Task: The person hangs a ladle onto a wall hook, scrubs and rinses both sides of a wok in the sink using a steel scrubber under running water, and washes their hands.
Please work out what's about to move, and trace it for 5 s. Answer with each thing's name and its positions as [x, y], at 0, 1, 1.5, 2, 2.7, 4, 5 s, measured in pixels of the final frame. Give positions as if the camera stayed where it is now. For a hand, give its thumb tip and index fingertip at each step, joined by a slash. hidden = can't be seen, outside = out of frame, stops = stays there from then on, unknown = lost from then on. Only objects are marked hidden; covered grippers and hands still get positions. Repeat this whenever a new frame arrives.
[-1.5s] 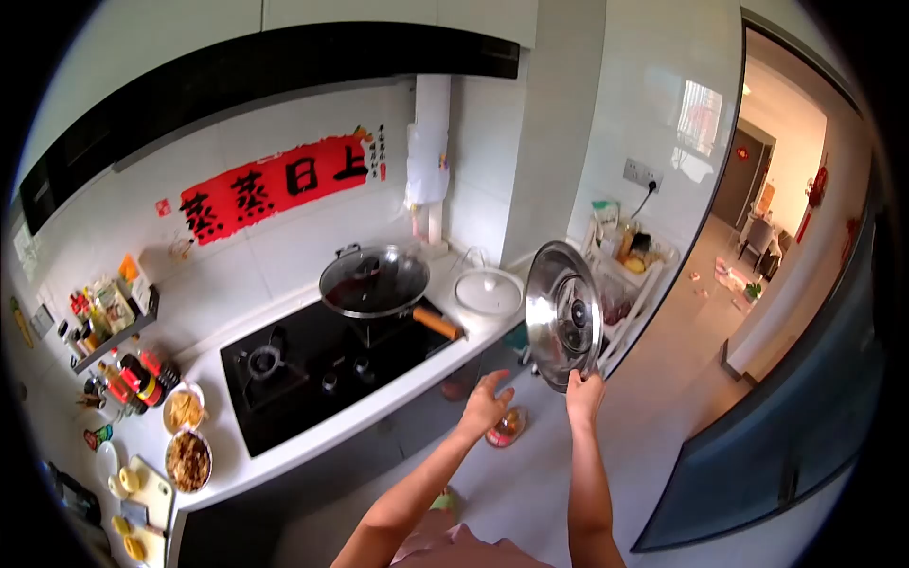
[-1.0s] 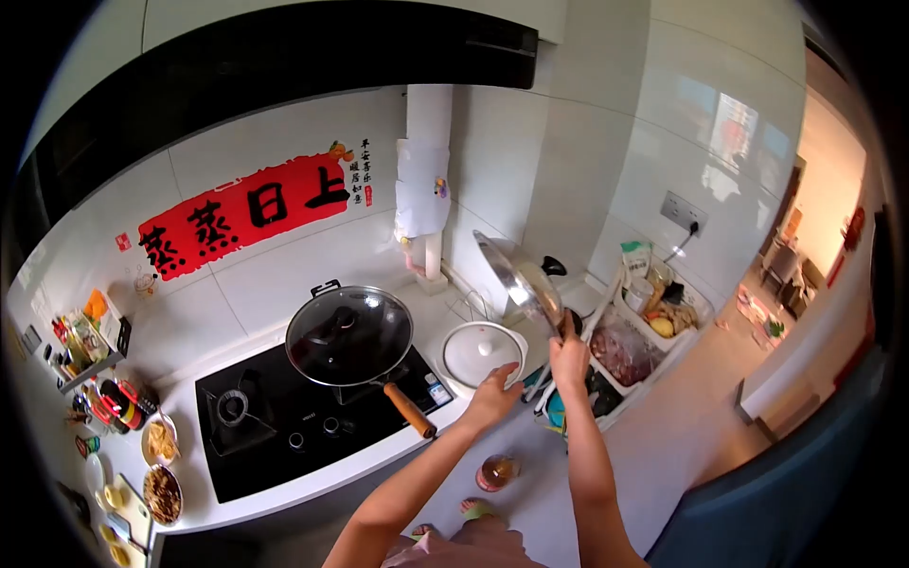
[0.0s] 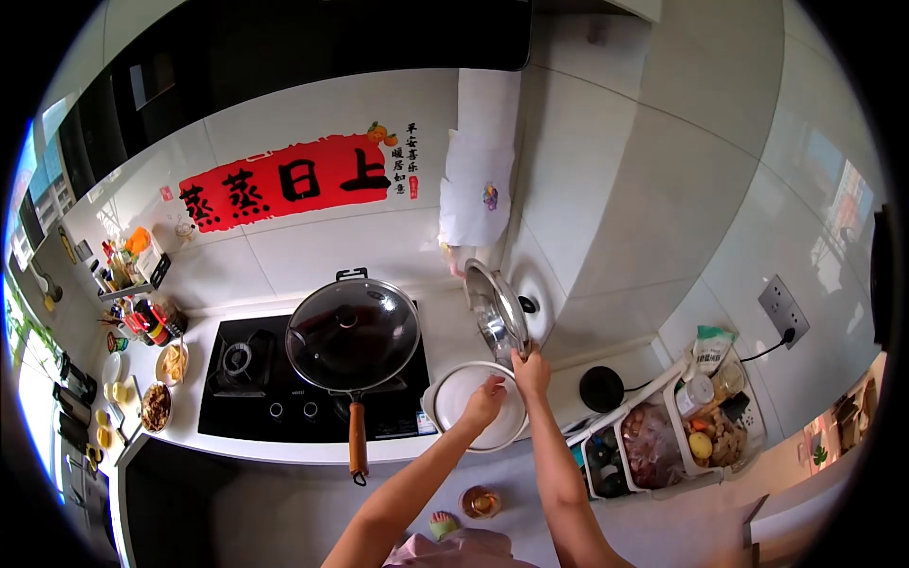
stainless steel pot lid: [497, 312] [350, 400] hidden hidden hidden hidden hidden
steel wool scrubber: hidden hidden [112, 485] [112, 485] [112, 485] [116, 531] [115, 534]
left hand: [502, 388]/[502, 376] [200, 465]/[211, 472] unknown
right hand: [516, 348]/[529, 340] [190, 455]/[207, 465] unknown

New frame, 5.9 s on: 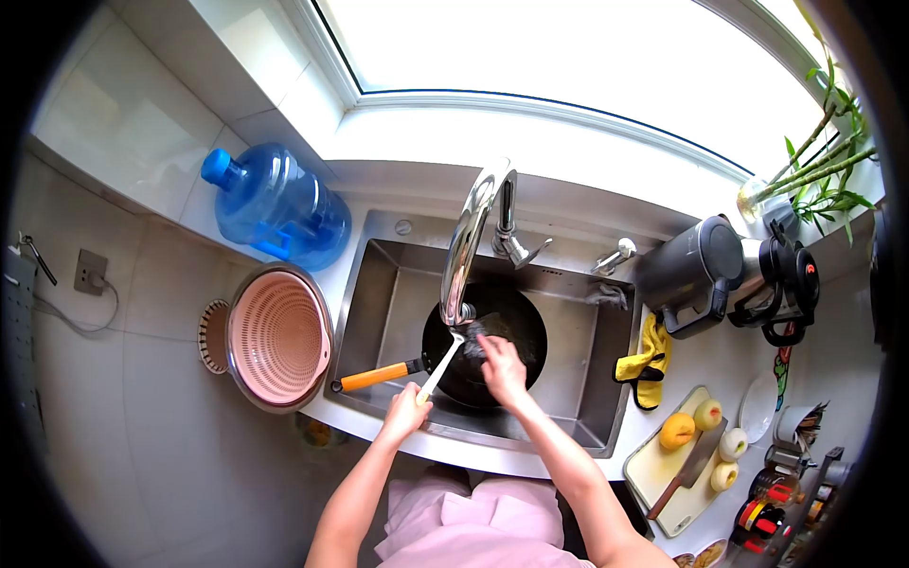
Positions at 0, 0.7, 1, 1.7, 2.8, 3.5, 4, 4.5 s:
metal ladle with wooden handle: [446, 361] [433, 371] [433, 369] [429, 368] [414, 368] [397, 334] [418, 333] [415, 329]
black wok with orange handle: [484, 345] [484, 345] [484, 345] [484, 345] [484, 345] [483, 345] [507, 346] [517, 349]
steel wool scrubber: [477, 342] [490, 336] [458, 339] [488, 346] [492, 345] [508, 345] [530, 364] [476, 351]
left hand: [430, 398]/[422, 396] [415, 404]/[405, 398] [417, 391]/[403, 393] [407, 392]/[396, 397] [396, 391]/[382, 397] [384, 382]/[374, 366] [409, 387]/[395, 372] [422, 388]/[403, 369]
right hand: [488, 360]/[482, 336] [497, 341]/[498, 325] [470, 349]/[458, 324] [499, 348]/[494, 332] [502, 347]/[495, 330] [509, 356]/[501, 336] [527, 365]/[528, 359] [481, 338]/[481, 335]

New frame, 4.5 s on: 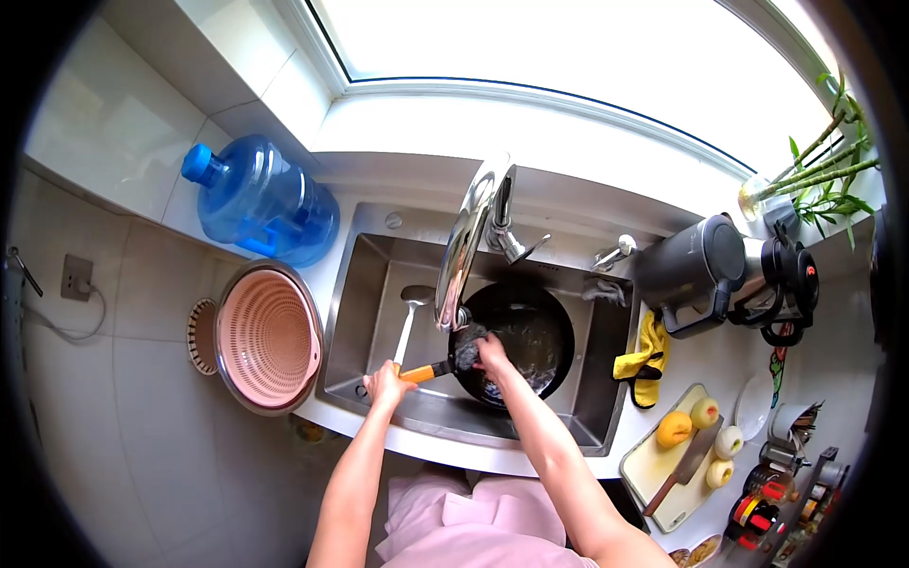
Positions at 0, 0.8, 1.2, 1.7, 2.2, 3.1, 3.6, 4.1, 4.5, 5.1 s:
metal ladle with wooden handle: [408, 327] [409, 345] [406, 342] [403, 329] [407, 329] [421, 345] [428, 338] [438, 335] [435, 336] [439, 328]
steel wool scrubber: [470, 348] [490, 299] [479, 303] [464, 315] [466, 352] [511, 288] [536, 312] [549, 349] [528, 319] hidden
left hand: [416, 386]/[396, 367] [422, 380]/[402, 362] [420, 382]/[398, 364] [422, 381]/[397, 362] [422, 377]/[398, 358] [432, 387]/[408, 371] [436, 385]/[411, 369] stops
right hand: [475, 335]/[475, 331] [487, 311]/[493, 291] [482, 316]/[477, 300] [479, 312]/[476, 300] [486, 371]/[477, 364] [509, 304]/[505, 298] [532, 323]/[527, 317] [540, 358]/[542, 350] [523, 332]/[524, 309] [504, 322]/[502, 315]

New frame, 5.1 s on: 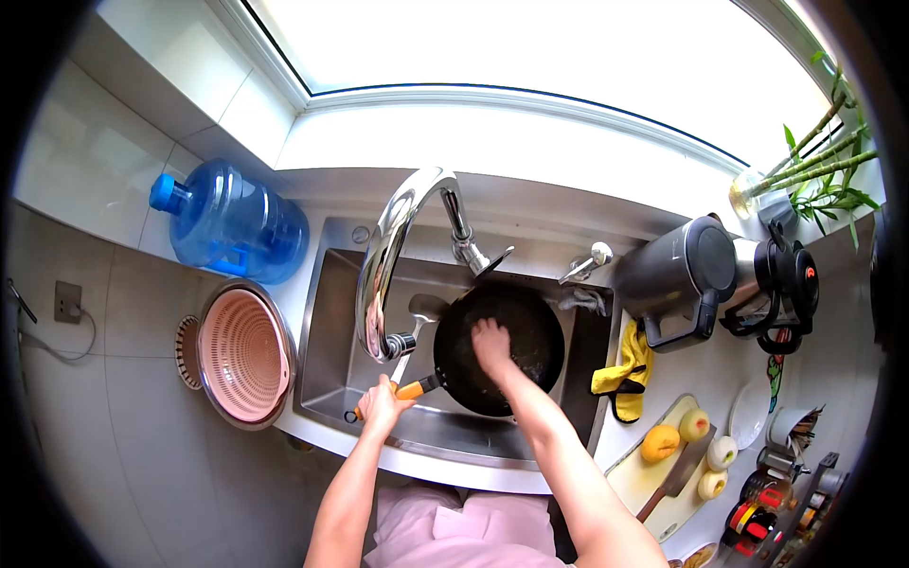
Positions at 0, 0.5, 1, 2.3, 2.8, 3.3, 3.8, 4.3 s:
metal ladle with wooden handle: [411, 342] [415, 332] [412, 338] [410, 347] [409, 353] [407, 355] [408, 399] [398, 391]
black wok with orange handle: [498, 349] [500, 350] [499, 350] [501, 350] [500, 351] [485, 371] [418, 385] [413, 385]
steel wool scrubber: hidden hidden hidden [470, 382] [533, 337] [498, 375] [497, 330] [522, 277]
left hand: [413, 400]/[388, 384] [414, 398]/[387, 379] [415, 401]/[388, 383] [418, 401]/[388, 383] [416, 407]/[386, 388] [395, 413]/[376, 393] [362, 415]/[363, 398] [348, 403]/[349, 388]
right hand: [480, 334]/[478, 325] [477, 345]/[473, 333] [484, 340]/[483, 332] [476, 385]/[476, 366] [528, 344]/[525, 319] [505, 377]/[503, 349] [505, 323]/[500, 272] [500, 277]/[505, 247]

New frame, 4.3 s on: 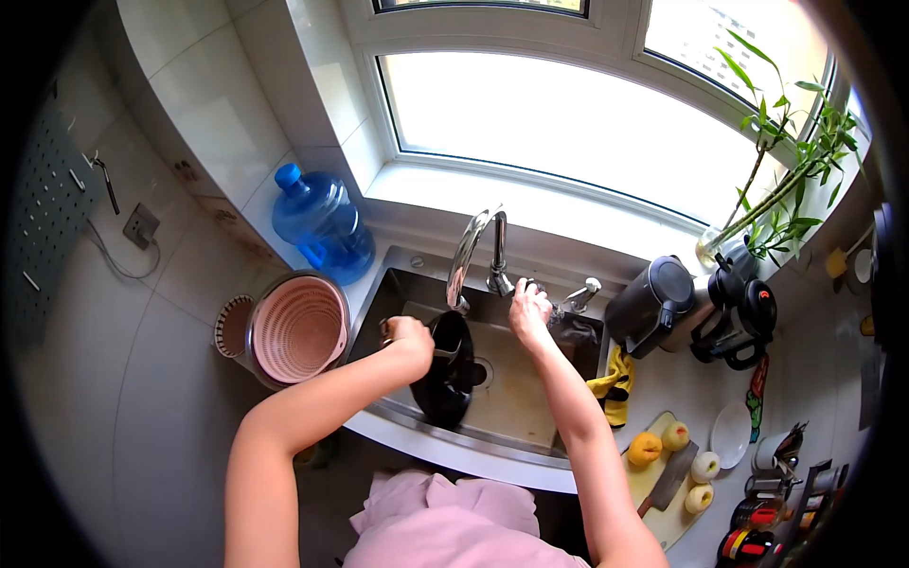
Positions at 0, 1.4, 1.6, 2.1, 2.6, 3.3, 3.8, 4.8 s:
metal ladle with wooden handle: [443, 354] [462, 356] [473, 335] [472, 347] [458, 377] [481, 337] [462, 362] [474, 345]
black wok with orange handle: [445, 371] [492, 362] stops
steel wool scrubber: [537, 291] [504, 349] [496, 363] [485, 347] [472, 367] [497, 360] stops
left hand: [404, 356]/[405, 347] [466, 362]/[462, 371] [486, 337]/[483, 343] [476, 345]/[482, 353] [443, 383]/[459, 389] [489, 329]/[490, 333] [454, 371]/[461, 377] [480, 344]/[484, 357]
right hand: [520, 297]/[526, 276] [502, 357]/[506, 346] [500, 363]/[507, 360] [492, 337]/[487, 350] [470, 355]/[465, 357] [508, 354]/[501, 355] [514, 297]/[510, 300] [516, 319]/[516, 300]

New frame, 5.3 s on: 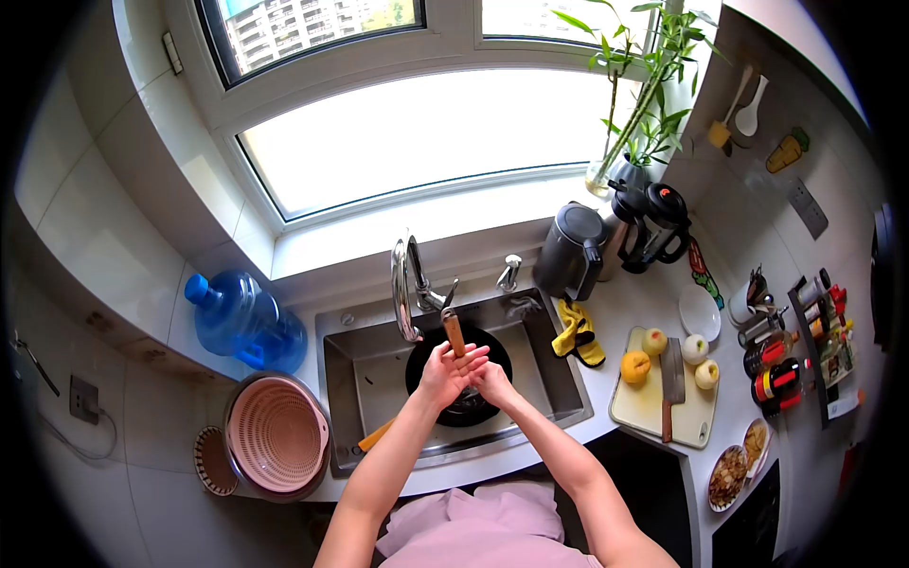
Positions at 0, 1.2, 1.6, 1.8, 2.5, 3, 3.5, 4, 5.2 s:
metal ladle with wooden handle: [459, 352] [692, 262] [762, 181] [769, 145] [754, 122] hidden hidden hidden hidden
steel wool scrubber: [469, 376] [469, 376] [469, 376] [469, 376] [469, 376] [469, 376] [469, 376] [469, 376] [440, 380]
left hand: [447, 339]/[474, 342] [677, 293]/[676, 268] [760, 221]/[763, 199] [763, 189]/[762, 168] [763, 187]/[760, 172] [738, 234]/[736, 230] [559, 370]/[555, 367] [399, 434]/[390, 418] [397, 434]/[398, 431]
right hand: [468, 373]/[467, 367] [683, 267]/[676, 269] [759, 184]/[754, 184] [768, 147]/[765, 151] [755, 123]/[751, 125] [733, 202]/[729, 215] [548, 351]/[547, 356] [484, 396]/[483, 390] [450, 385]/[433, 367]

